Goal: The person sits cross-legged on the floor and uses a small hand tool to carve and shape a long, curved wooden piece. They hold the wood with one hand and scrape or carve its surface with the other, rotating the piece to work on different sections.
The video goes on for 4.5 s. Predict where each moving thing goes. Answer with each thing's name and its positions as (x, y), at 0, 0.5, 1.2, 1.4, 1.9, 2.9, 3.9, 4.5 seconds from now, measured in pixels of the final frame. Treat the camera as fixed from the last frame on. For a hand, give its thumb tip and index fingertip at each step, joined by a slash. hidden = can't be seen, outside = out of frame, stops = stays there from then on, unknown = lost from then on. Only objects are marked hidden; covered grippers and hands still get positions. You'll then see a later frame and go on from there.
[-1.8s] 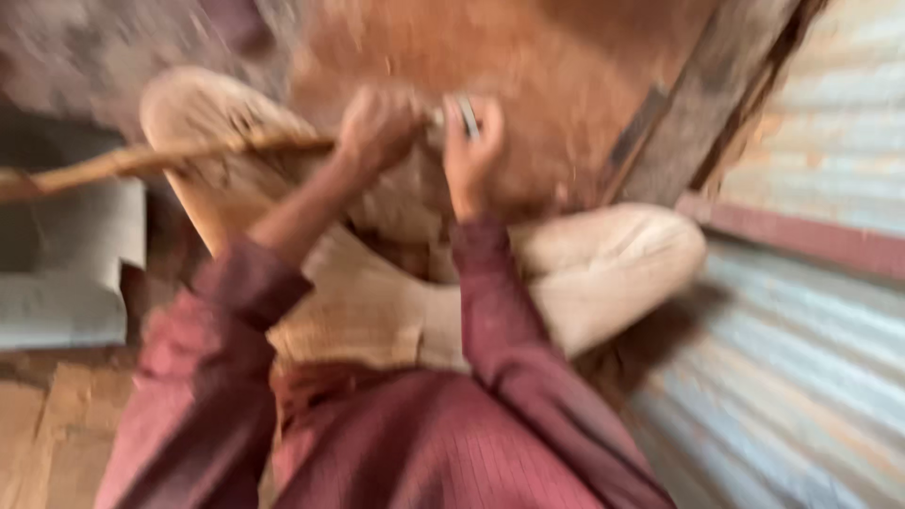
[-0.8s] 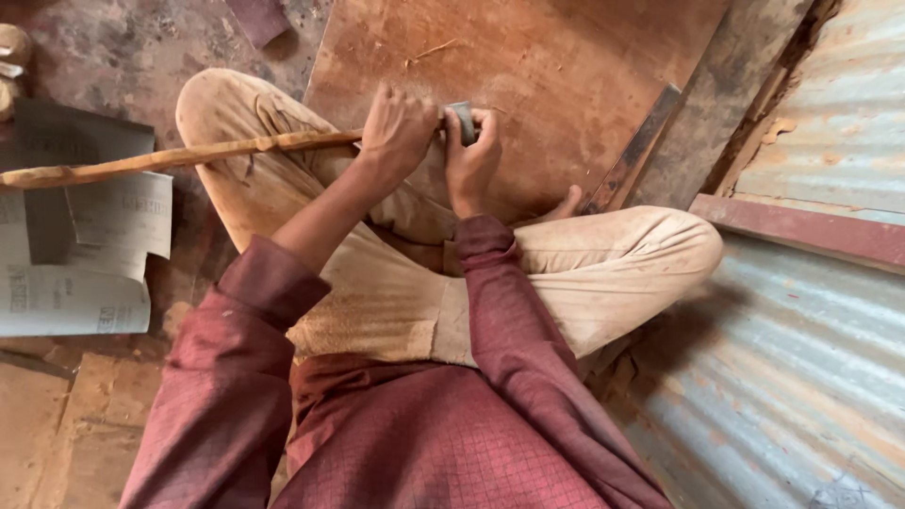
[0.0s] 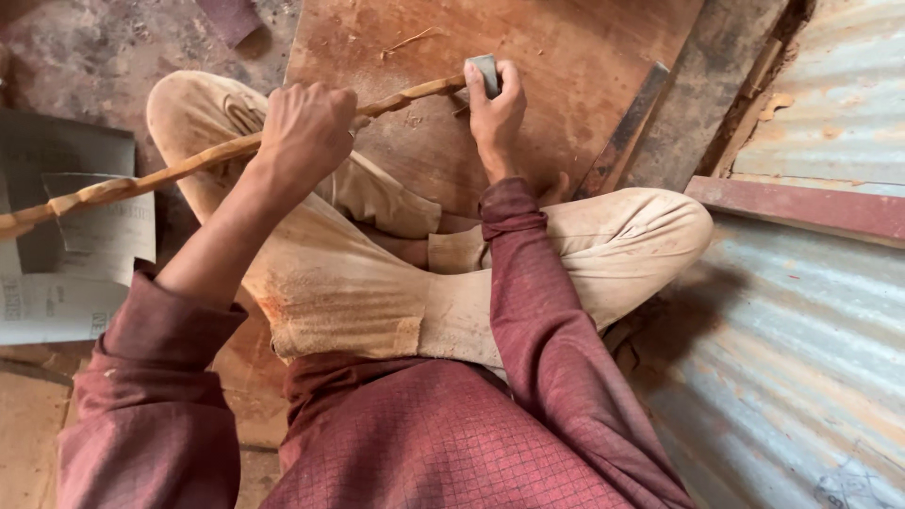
long curved carved wooden piece: (163, 175) (181, 162) (166, 187) (160, 187) (166, 195) (164, 185) (174, 191) (173, 192)
small folded grey sandpaper: (484, 75) (492, 81) (473, 82) (473, 73) (473, 99) (506, 104) (461, 53) (462, 59)
left hand: (353, 117)/(334, 127) (440, 94)/(416, 84) (444, 111)/(423, 112) (446, 105)/(423, 109) (447, 106)/(423, 106) (450, 97)/(424, 96) (440, 97)/(426, 98) (449, 97)/(427, 97)
right hand: (471, 64)/(486, 75) (480, 67)/(495, 72) (459, 78)/(477, 85) (459, 76)/(477, 83) (461, 71)/(478, 79) (489, 86)/(504, 91) (467, 103)/(456, 43) (472, 109)/(458, 47)

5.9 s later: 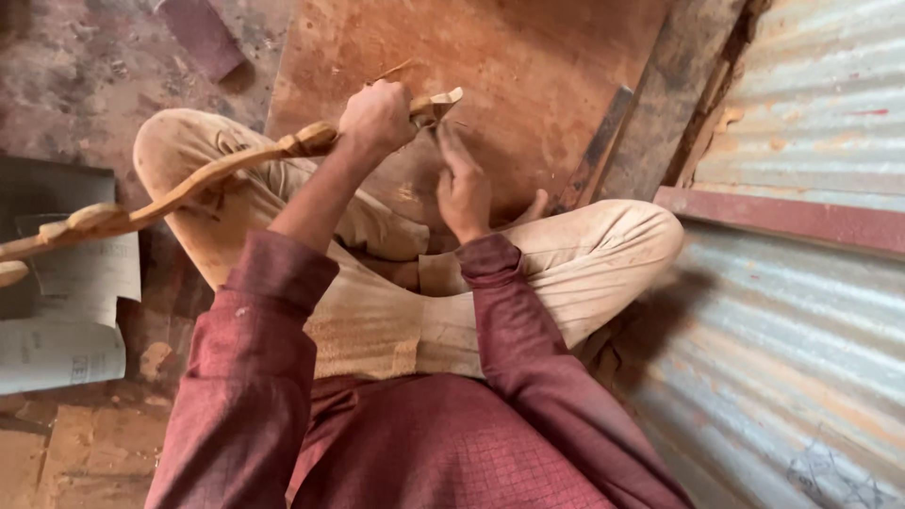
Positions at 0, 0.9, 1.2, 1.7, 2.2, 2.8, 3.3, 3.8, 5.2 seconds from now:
long curved carved wooden piece: (144, 215) (140, 227) (143, 235) (144, 225) (143, 217) (149, 219) stops
small folded grey sandpaper: (437, 134) (441, 107) (442, 120) (452, 99) (443, 105) (465, 122) (447, 105) (432, 109) (460, 105)
left hand: (414, 127)/(403, 123) (415, 134)/(407, 130) (418, 134)/(407, 131) (420, 135)/(410, 130) (420, 128)/(409, 129) (419, 117)/(412, 116) (420, 113)/(413, 115) (419, 114)/(410, 118) (342, 125)/(318, 138)
right hand: (451, 155)/(446, 109) (443, 108)/(443, 83) (447, 114)/(446, 89) (452, 125)/(453, 103) (456, 131)/(459, 105) (470, 122)/(468, 95) (451, 125)/(452, 94) (445, 125)/(447, 94) (460, 122)/(469, 91)

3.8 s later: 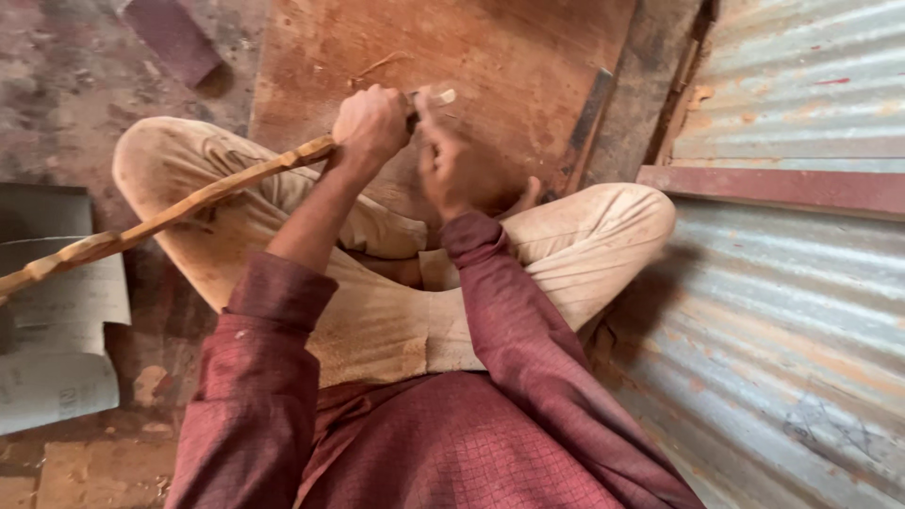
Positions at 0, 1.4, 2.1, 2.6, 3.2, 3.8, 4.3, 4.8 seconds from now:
long curved carved wooden piece: (130, 236) (135, 231) (150, 228) (137, 217) (137, 222) (134, 231) (130, 235) (155, 218)
small folded grey sandpaper: (414, 106) (443, 100) (438, 100) (397, 102) (349, 137) (359, 142) (391, 133) (401, 120)
left hand: (401, 111)/(392, 115) (324, 127)/(300, 142) (323, 126)/(310, 138) (324, 129)/(316, 132) (309, 145)/(308, 143) (322, 156)/(315, 149) (323, 153)/(316, 150) (325, 148)/(327, 127)
right hand: (429, 122)/(429, 89) (444, 118)/(451, 86) (427, 133)/(412, 93) (376, 155)/(365, 102) (366, 176)/(348, 126) (403, 163)/(374, 123) (398, 182)/(391, 136) (427, 146)/(428, 107)

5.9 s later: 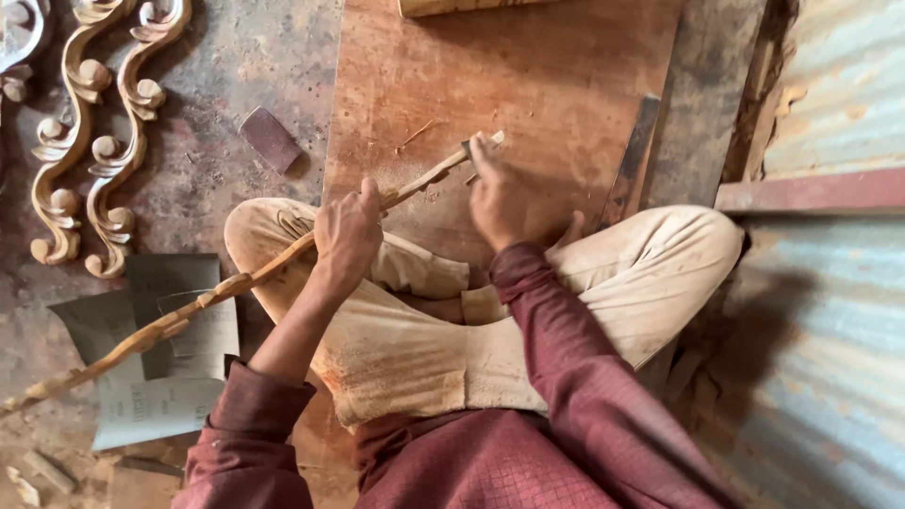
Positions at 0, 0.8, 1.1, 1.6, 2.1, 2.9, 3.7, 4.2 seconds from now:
small folded grey sandpaper: (471, 148) (436, 167) (415, 194) (410, 200) (399, 208) (415, 190) (454, 162) (404, 180)
right hand: (478, 179)/(466, 136) (457, 189)/(430, 157) (451, 206)/(424, 173) (440, 210)/(410, 179) (424, 216)/(402, 180) (455, 182)/(438, 139) (459, 169)/(464, 151) (416, 173)/(426, 175)

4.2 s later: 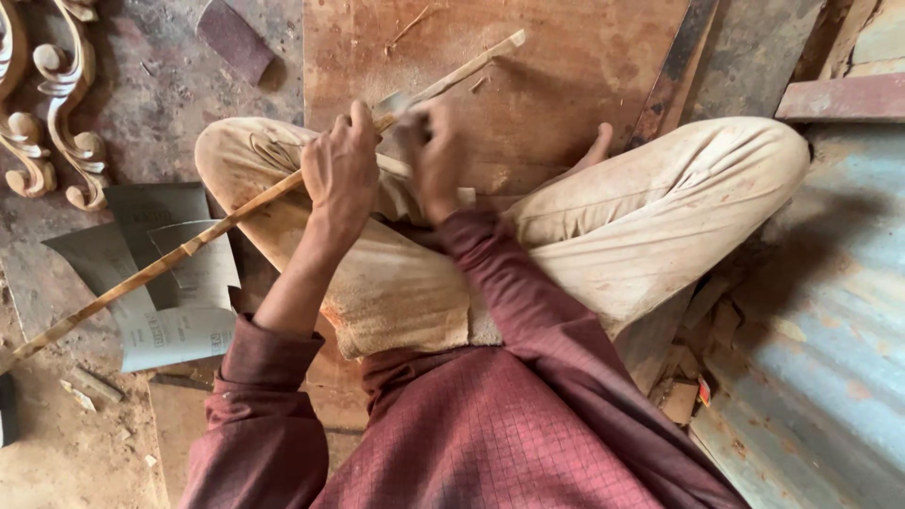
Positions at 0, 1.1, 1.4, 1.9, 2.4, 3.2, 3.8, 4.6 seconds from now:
long curved carved wooden piece: (219, 228) (226, 237) (235, 239) (234, 241) (224, 241) (227, 239) (225, 234) (223, 230)
small folded grey sandpaper: (400, 113) (384, 119) (385, 118) (385, 117) (396, 133) (400, 140) (391, 121) (386, 108)
right hand: (413, 103)/(426, 105) (403, 135)/(396, 107) (396, 141)/(389, 112) (405, 142)/(396, 110) (408, 146)/(400, 112) (418, 151)/(407, 114) (394, 149)/(393, 89) (397, 156)/(381, 94)

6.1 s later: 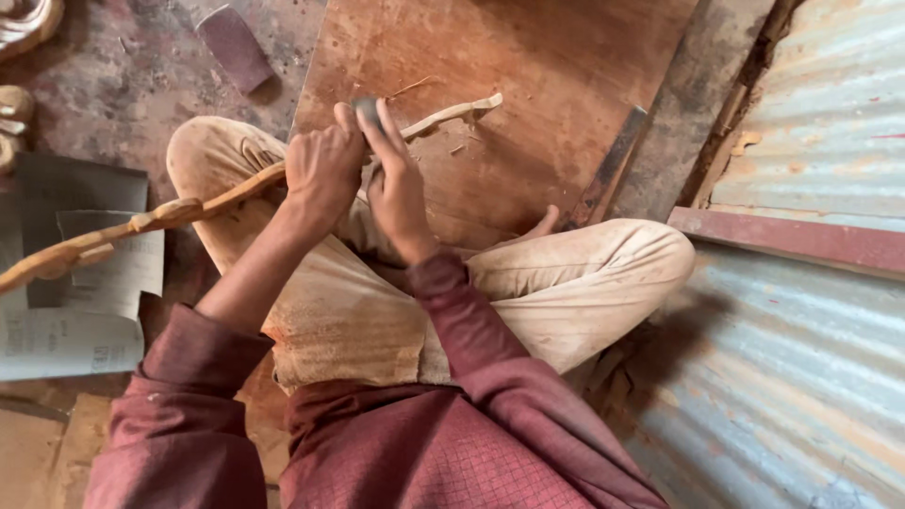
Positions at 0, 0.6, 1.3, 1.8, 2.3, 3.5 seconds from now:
small folded grey sandpaper: (366, 113) (369, 114) (398, 173) (398, 144) (388, 132) (390, 140)
left hand: (348, 149)/(337, 120) (352, 147)/(342, 124) (356, 150)/(352, 133) (365, 144)/(358, 137) (365, 151)/(358, 143) (364, 155)/(359, 147)
right hand: (389, 184)/(364, 126) (388, 186)/(372, 132) (392, 192)/(398, 133) (391, 184)/(398, 130) (394, 171)/(395, 132) (399, 170)/(395, 142)

